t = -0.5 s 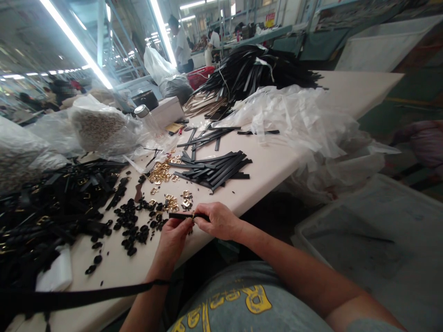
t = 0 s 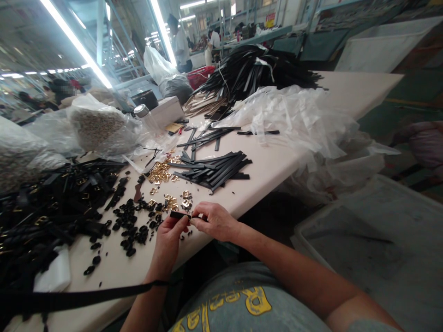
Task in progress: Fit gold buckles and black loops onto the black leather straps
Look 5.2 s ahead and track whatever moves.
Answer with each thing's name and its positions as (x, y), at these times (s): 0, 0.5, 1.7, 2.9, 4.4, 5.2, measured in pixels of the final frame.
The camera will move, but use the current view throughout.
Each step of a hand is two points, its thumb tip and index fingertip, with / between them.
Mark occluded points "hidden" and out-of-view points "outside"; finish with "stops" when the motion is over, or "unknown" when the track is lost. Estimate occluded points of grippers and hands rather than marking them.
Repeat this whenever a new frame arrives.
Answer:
black leather strap with gold buckle: (187, 217) (189, 219) (173, 219) (187, 194) (158, 176) (161, 181)
left hand: (187, 218)/(187, 216) (183, 225)/(188, 218) (170, 233)/(172, 231) (151, 225)/(155, 222) (165, 180)/(166, 178) (168, 184)/(168, 185)
right hand: (193, 222)/(193, 224) (195, 222)/(201, 225) (184, 234)/(184, 227) (197, 217)/(197, 219) (175, 185)/(177, 187) (173, 187)/(176, 191)

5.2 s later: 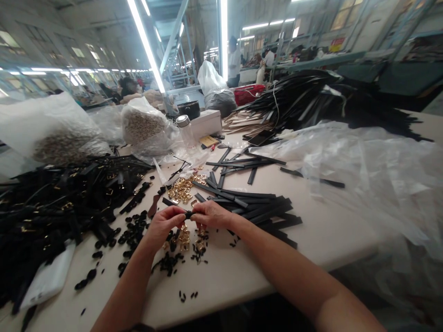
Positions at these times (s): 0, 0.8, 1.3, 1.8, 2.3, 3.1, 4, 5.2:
black leather strap with gold buckle: (180, 208) (179, 197) (179, 196) (177, 199) (174, 200) (184, 204) (161, 208) (164, 216)
left hand: (186, 216)/(186, 215) (186, 210)/(183, 207) (186, 211)/(184, 207) (187, 213)/(189, 211) (187, 213)/(189, 210) (188, 211)/(185, 209) (187, 211)/(186, 206) (186, 213)/(186, 211)
right hand: (191, 219)/(192, 225) (188, 211)/(191, 214) (189, 210)/(192, 214) (194, 213)/(191, 214) (195, 209)/(188, 211) (191, 209)/(194, 216) (190, 201)/(190, 212) (188, 214)/(189, 217)

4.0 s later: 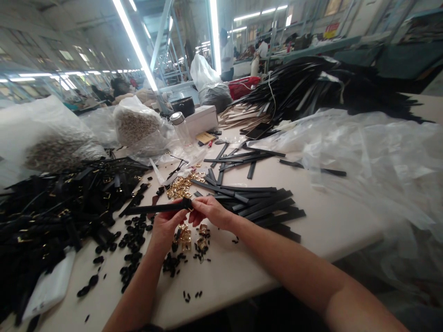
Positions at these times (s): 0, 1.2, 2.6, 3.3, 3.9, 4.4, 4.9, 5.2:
black leather strap with gold buckle: (159, 208) (163, 217) (169, 208) hidden hidden hidden hidden hidden
black leather strap: hidden hidden (210, 212) (210, 212) (205, 209) (195, 198) (176, 211) (176, 210)
left hand: (186, 211)/(186, 205) (185, 213)/(185, 210) (186, 205)/(189, 203) (16, 221)/(34, 216) (162, 206)/(160, 197) (167, 208)/(165, 199) (176, 210)/(172, 200) (166, 207)/(165, 201)
right hand: (188, 200)/(189, 211) (188, 213)/(189, 216) (187, 207)/(192, 214) (219, 174)/(220, 176) (204, 202)/(208, 201) (207, 199)/(205, 201) (192, 208)/(188, 209) (190, 213)/(190, 198)

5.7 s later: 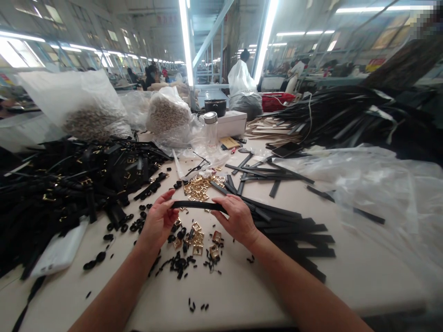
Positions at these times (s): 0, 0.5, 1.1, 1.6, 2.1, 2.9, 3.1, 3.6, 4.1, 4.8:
black leather strap: (199, 205) (204, 195) (216, 210) (237, 228) (208, 221) (212, 224) (213, 219) (204, 219) (195, 221) (203, 219)
left hand: (175, 201)/(174, 192) (188, 206)/(184, 195) (196, 215)/(197, 201) (203, 222)/(204, 215) (197, 215)/(195, 206) (204, 223)/(207, 219) (200, 222)/(201, 224) (195, 210)/(193, 217) (190, 210)/(189, 219) (164, 220)/(164, 218)
right hand: (212, 210)/(212, 200) (225, 198)/(223, 196) (218, 199)/(214, 206) (219, 201)/(212, 211) (203, 226)/(204, 223) (205, 224)/(208, 227) (209, 217)/(213, 222) (204, 224)/(207, 218) (206, 223)/(212, 228) (210, 220)/(217, 227)

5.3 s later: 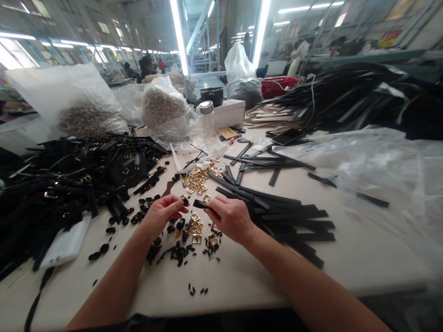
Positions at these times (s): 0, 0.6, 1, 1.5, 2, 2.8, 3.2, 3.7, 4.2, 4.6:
black leather strap: (201, 205) (199, 209) (198, 213) (199, 213) (204, 213) (206, 214) (205, 205) stops
small black loop: (186, 202) (192, 208) (192, 212) (194, 212) hidden hidden hidden hidden hidden hidden
left hand: (186, 202)/(183, 207) (193, 204)/(192, 204) (194, 206)/(188, 210) (196, 207)/(191, 210) (196, 210)/(194, 208) (196, 209)/(193, 209) (195, 218)/(199, 220) (196, 219)/(197, 218) (196, 218)/(197, 216) (197, 212)/(198, 215)
right hand: (206, 208)/(211, 213) (205, 212)/(211, 216) (201, 217)/(209, 219) (200, 218)/(205, 217) (200, 215)/(201, 206) (201, 215)/(207, 215) (207, 207)/(211, 210) stops

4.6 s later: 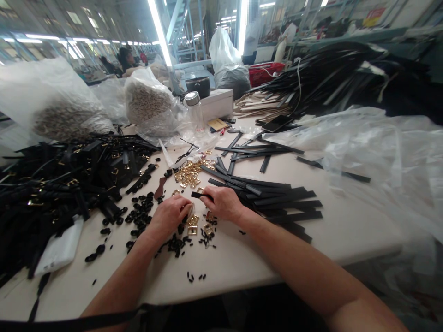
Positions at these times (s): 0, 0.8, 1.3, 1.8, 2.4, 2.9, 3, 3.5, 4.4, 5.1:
black leather strap: (199, 196) (196, 203) (210, 210) (210, 209) (197, 203) (198, 204) (198, 203) (197, 202) (192, 204) (192, 203)
gold buckle: (190, 211) (185, 192) (187, 198) (186, 197) (188, 201) (188, 199) (188, 199) (192, 202) (182, 200) (193, 203)
left hand: (191, 205)/(192, 207) (185, 195)/(182, 187) (184, 200)/(181, 200) (188, 204)/(184, 203) (185, 201)/(182, 204) (189, 203)/(187, 197) (189, 202)/(188, 199) (191, 204)/(189, 195) (182, 199)/(181, 192) (192, 206)/(188, 203)
right hand: (201, 197)/(204, 199) (196, 204)/(201, 210) (197, 201)/(199, 208) (197, 200)/(199, 208) (198, 205)/(201, 211) (197, 206)/(201, 211) (197, 206)/(201, 211) (196, 205)/(197, 209) (196, 208)/(198, 213) (194, 208)/(204, 215)

